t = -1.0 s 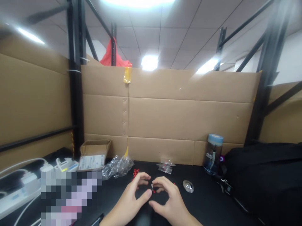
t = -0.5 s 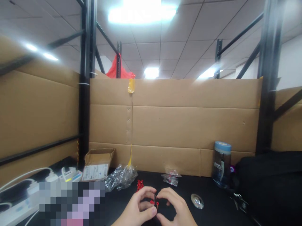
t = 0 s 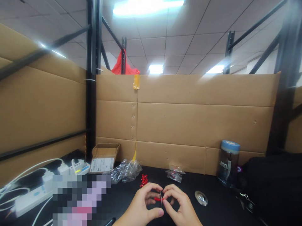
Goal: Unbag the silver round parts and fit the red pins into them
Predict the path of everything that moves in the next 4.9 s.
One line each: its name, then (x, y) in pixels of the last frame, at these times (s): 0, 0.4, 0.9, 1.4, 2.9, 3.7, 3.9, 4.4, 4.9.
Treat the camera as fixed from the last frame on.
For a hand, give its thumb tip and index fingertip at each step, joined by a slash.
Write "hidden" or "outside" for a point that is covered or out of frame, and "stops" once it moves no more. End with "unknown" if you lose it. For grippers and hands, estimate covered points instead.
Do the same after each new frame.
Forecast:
silver disc with red pin: (161, 199) (160, 195) (165, 205) (166, 205) (166, 205) (170, 207) (169, 208) (168, 185) (169, 186)
silver disc with red pin: hidden (180, 198) (180, 198) (180, 198) (181, 198) (184, 201) (182, 196) (171, 186) (170, 186)
small clear plastic bag: hidden hidden hidden hidden (157, 203) (147, 201) (144, 200) (138, 199) (138, 199)
left hand: (165, 216)/(162, 192) (161, 207)/(161, 187) (157, 217)/(161, 207) (130, 182)/(125, 180) (156, 209)/(159, 189) (171, 201)/(170, 198) (170, 202)/(168, 203) (166, 182)/(164, 184) (170, 187)/(165, 187)
right hand: (164, 200)/(163, 203) (169, 193)/(169, 197) (171, 198)/(171, 202) (172, 197)/(171, 197) (179, 200)/(172, 192) (186, 198)/(185, 201) (185, 195)/(184, 197) (172, 185)/(173, 185) (170, 188)/(172, 186)

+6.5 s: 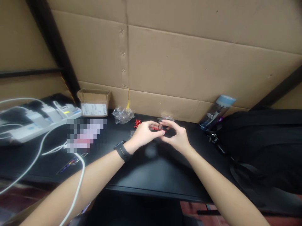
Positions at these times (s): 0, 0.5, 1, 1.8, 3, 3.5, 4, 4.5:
silver disc with red pin: (160, 127) (160, 128) (157, 126) (159, 135) (153, 136) (155, 139) stops
silver disc with red pin: (161, 127) (161, 128) (158, 126) (159, 135) (153, 136) (156, 139) stops
small clear plastic bag: (133, 134) (133, 134) (133, 134) hidden (145, 140) (146, 141) stops
left hand: (165, 133)/(161, 126) (164, 134)/(161, 125) (157, 133)/(157, 117) (156, 137)/(164, 120) (143, 146)/(149, 133) (143, 146)/(147, 138) (145, 143)/(152, 139) (143, 143)/(151, 137)
right hand: (161, 134)/(161, 122) (161, 133)/(161, 124) (165, 130)/(161, 125) (158, 139)/(156, 132) (154, 142)/(152, 135) (156, 144)/(153, 138) stops

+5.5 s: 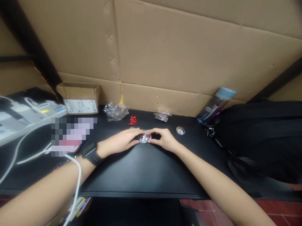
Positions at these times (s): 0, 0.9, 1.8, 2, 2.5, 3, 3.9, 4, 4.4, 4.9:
right hand: (147, 142)/(145, 134) (148, 139)/(144, 135) (147, 141)/(142, 134) (147, 140)/(142, 136) (145, 139)/(143, 135) (146, 141)/(144, 136) (148, 139)/(144, 135) (148, 139)/(146, 136) (150, 139)/(147, 140) (151, 140)/(145, 139)

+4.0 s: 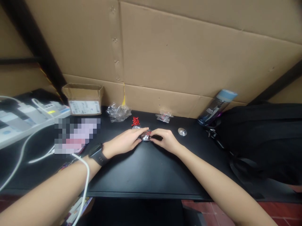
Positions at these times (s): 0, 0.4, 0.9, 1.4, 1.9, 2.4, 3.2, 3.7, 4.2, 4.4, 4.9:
small clear plastic bag: (144, 135) (145, 135) (144, 135) (144, 135) (144, 134) (144, 132) (144, 128) (143, 126) stops
left hand: (141, 140)/(149, 129) (142, 140)/(149, 130) (142, 140)/(149, 130) (141, 140)/(148, 130) (142, 139)/(146, 127) (145, 135)/(145, 134) (141, 132)/(145, 132) (144, 132)/(141, 134) stops

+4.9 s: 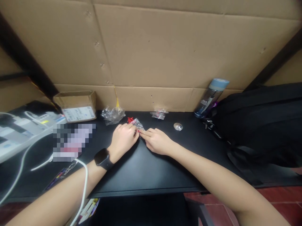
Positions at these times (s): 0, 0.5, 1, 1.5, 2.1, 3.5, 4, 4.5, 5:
silver disc with red pin: hidden hidden (138, 131) (138, 129) (149, 129) (143, 136) (146, 138) (145, 139) (143, 140)
silver disc with red pin: hidden hidden (138, 131) (138, 129) (149, 129) (143, 136) (146, 138) (145, 139) (143, 140)
small clear plastic bag: (138, 125) (140, 126) (139, 129) (140, 129) (149, 129) (143, 137) (146, 138) (145, 139) (143, 140)
left hand: (137, 131)/(135, 134) (139, 131)/(139, 133) (133, 130)/(139, 128) (134, 132)/(141, 129) (139, 137)/(143, 130) (141, 134)/(141, 124) (143, 134)/(143, 127) (142, 134)/(143, 128) (140, 132)/(144, 135)
right hand: (146, 141)/(140, 135) (146, 142)/(141, 134) (147, 141)/(141, 136) (150, 137)/(143, 135) (157, 125)/(147, 119) (147, 137)/(148, 139) (151, 135)/(150, 137) (151, 136)/(152, 137) (149, 136)/(144, 136)

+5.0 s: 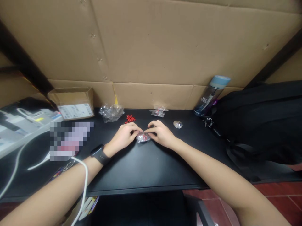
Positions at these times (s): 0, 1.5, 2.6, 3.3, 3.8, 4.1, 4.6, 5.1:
silver disc with red pin: (143, 137) (145, 130) hidden (145, 110) stops
silver disc with red pin: (143, 137) (145, 130) hidden (145, 110) stops
small clear plastic bag: (143, 137) (145, 130) hidden (145, 110) stops
plain silver disc: (178, 124) (178, 124) (178, 124) (178, 124) (178, 123) (178, 123) (178, 124) (157, 131)
left hand: (139, 130)/(143, 132) (142, 131)/(143, 129) (137, 145)/(142, 132) stops
right hand: (148, 134)/(144, 133) (143, 134)/(141, 129) (146, 107)/(144, 107) (177, 122)/(172, 115) (179, 128)/(175, 122) (180, 128)/(175, 123) (180, 126)/(176, 122) (159, 134)/(156, 130)

